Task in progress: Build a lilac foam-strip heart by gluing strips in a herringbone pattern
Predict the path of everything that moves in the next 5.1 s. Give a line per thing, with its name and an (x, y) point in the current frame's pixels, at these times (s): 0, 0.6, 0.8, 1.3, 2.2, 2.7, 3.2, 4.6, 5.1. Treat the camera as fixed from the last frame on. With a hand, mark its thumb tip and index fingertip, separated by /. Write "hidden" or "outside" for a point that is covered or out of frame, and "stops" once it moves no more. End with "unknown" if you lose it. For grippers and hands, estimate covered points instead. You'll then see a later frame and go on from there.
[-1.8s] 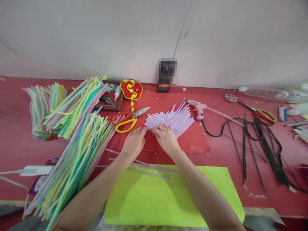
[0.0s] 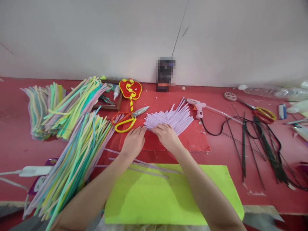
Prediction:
left hand: (142, 136)/(147, 129) (147, 138)/(149, 128) (153, 144)/(154, 133) (155, 145)/(154, 134) (153, 142)/(154, 132) (153, 141)/(154, 132) (153, 141)/(154, 131) (151, 138)/(153, 129) (162, 154)/(164, 141)
right hand: (157, 131)/(152, 132) (179, 140)/(173, 133) (178, 141)/(172, 134) (168, 143)/(164, 131) (164, 143)/(160, 132) (164, 144)/(160, 132) (164, 144)/(160, 132) (166, 142)/(162, 131) (185, 131)/(182, 131)

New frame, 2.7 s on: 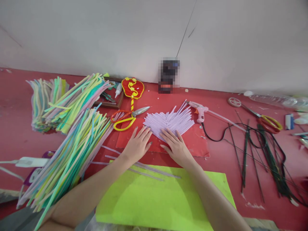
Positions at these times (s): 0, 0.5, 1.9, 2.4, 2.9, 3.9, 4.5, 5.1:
left hand: (151, 142)/(153, 133) (150, 141)/(152, 132) (149, 139)/(152, 130) (158, 155)/(162, 143) (158, 156)/(162, 143) (157, 147)/(160, 136) (157, 149)/(158, 136) (151, 140)/(152, 130)
right hand: (162, 145)/(159, 134) (162, 145)/(159, 134) (164, 144)/(161, 132) (184, 135)/(182, 133) (194, 133)/(195, 134) (177, 133)/(175, 128) (177, 133)/(176, 128) (178, 134)/(178, 129)

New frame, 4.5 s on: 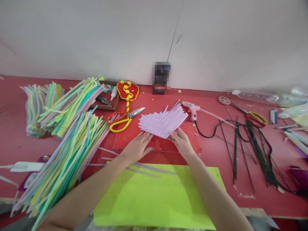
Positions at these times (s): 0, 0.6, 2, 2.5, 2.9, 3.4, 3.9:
pink hot glue gun: (193, 109) (193, 109) (193, 109) (193, 107) (211, 95) (161, 122) (158, 122)
left hand: (153, 148)/(154, 135) (147, 139)/(148, 130) (143, 137)/(144, 128) (138, 133)/(139, 125) (137, 136)/(139, 126) (137, 136)/(140, 127) unknown
right hand: (171, 131)/(171, 127) (172, 132)/(172, 128) (199, 117)/(200, 119) (196, 109)/(197, 111) (211, 104)/(213, 103) (159, 130)/(165, 123) (159, 129)/(163, 125)

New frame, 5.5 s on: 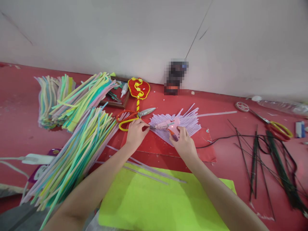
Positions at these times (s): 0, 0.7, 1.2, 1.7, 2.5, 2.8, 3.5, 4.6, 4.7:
pink hot glue gun: (172, 124) (172, 125) (172, 126) (174, 127) (177, 130) stops
right hand: (172, 134)/(175, 130) (171, 134)/(174, 130) (172, 135)/(174, 131) (173, 136)/(177, 132) (176, 139)/(181, 135) stops

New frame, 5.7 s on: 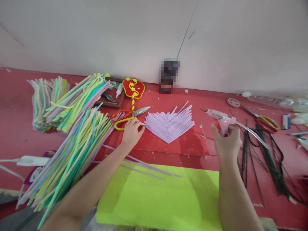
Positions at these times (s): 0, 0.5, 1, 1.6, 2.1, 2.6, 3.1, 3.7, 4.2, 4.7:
pink hot glue gun: (223, 120) (214, 125) stops
right hand: (211, 127)/(223, 128) (210, 129)/(214, 130) (215, 129)/(219, 130) (165, 143)/(161, 136) (166, 143)/(161, 135) (170, 144)/(166, 136) (184, 137)/(187, 140) (183, 135)/(183, 138) (195, 131)/(197, 136) unknown

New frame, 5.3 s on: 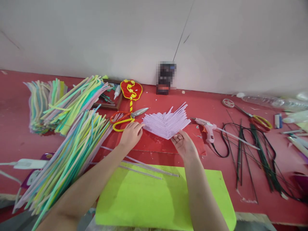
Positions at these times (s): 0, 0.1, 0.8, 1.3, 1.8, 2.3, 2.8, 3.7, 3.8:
right hand: (178, 130)/(183, 135) (178, 129)/(182, 135) (168, 130)/(170, 133) (163, 133)/(165, 129) (163, 133)/(164, 129) (164, 133)/(166, 130) (165, 135)/(166, 132) stops

